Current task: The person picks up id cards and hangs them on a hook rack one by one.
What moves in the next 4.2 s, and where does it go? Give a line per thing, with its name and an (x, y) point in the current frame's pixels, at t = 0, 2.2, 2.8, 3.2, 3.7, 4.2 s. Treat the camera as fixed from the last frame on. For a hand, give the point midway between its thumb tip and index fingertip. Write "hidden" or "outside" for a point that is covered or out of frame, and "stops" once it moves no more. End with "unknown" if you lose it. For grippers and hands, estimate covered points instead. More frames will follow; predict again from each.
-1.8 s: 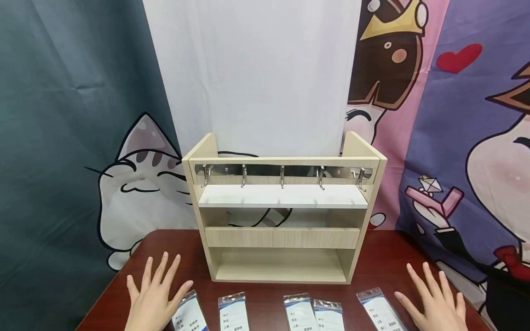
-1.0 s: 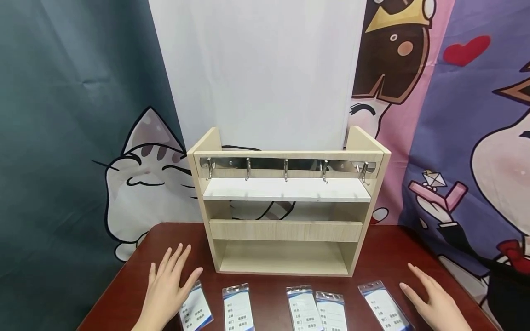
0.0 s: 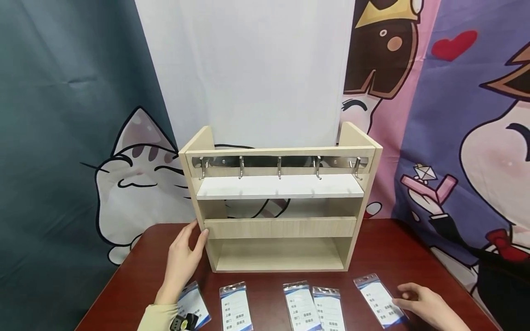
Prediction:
white and blue ID card: (379, 300) (382, 289) (383, 248) (394, 226) (372, 216) (369, 208)
right hand: (397, 300) (384, 286) (385, 240) (398, 215) (373, 202) (366, 195)

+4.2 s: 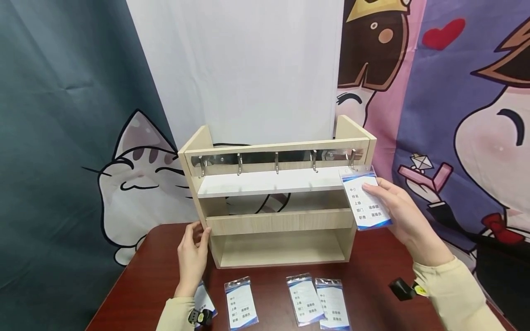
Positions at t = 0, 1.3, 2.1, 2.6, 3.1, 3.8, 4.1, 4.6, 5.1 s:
white and blue ID card: (365, 199) (353, 194) (350, 190) stops
right hand: (362, 185) (355, 196) (354, 210) (353, 215) (350, 235) (342, 265) (342, 273) (339, 281) (340, 288)

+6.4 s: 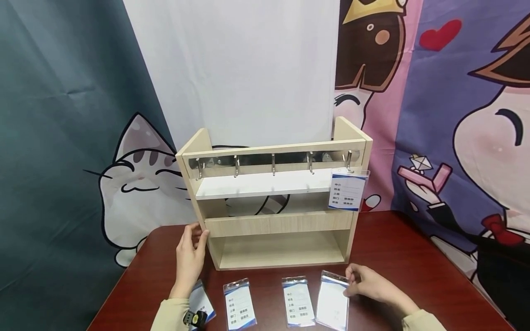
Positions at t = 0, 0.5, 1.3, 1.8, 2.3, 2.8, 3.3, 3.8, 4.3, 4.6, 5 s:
white and blue ID card: (333, 302) (335, 288) (330, 258) (328, 237) (328, 215) (319, 201) (320, 201) (320, 201) (319, 200) (316, 200) (314, 198)
right hand: (347, 290) (345, 275) (340, 244) (340, 219) (340, 193) (332, 178) (327, 175) stops

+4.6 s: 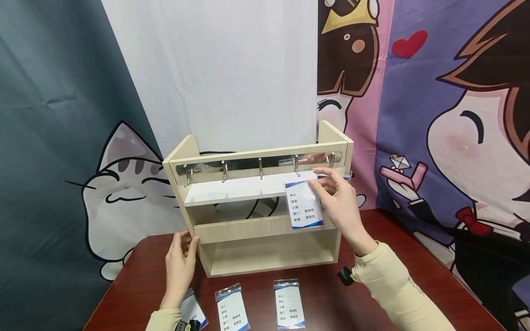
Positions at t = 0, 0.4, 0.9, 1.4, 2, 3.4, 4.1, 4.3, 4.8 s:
white and blue ID card: (303, 201) (302, 200) (301, 197) (299, 195) (296, 195) (298, 192) stops
right hand: (311, 176) (311, 177) (309, 177) (309, 177) (309, 185) (307, 244) (300, 279) (295, 284) (295, 292)

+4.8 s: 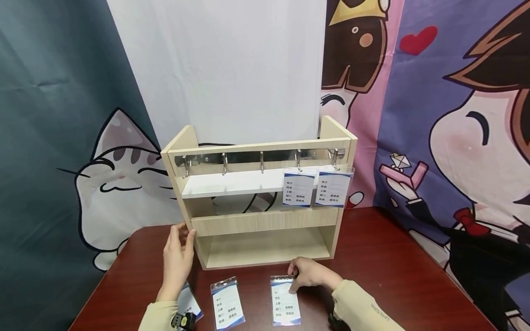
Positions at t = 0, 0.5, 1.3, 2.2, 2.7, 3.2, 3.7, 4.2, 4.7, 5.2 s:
white and blue ID card: (285, 300) (285, 300) (285, 298) (290, 278) (294, 255) (285, 227) (276, 203) (267, 200) stops
right hand: (291, 287) (291, 286) (292, 285) (293, 262) (300, 238) (292, 209) (283, 183) (273, 178) stops

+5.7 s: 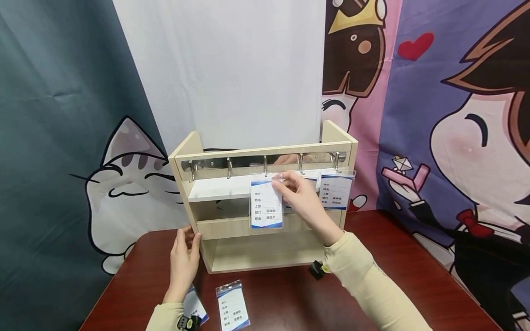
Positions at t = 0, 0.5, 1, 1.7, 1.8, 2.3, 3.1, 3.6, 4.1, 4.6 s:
right hand: (273, 182) (272, 181) (273, 181) (277, 186) (278, 187) (289, 196) (359, 185) (375, 195) (361, 207) (344, 213)

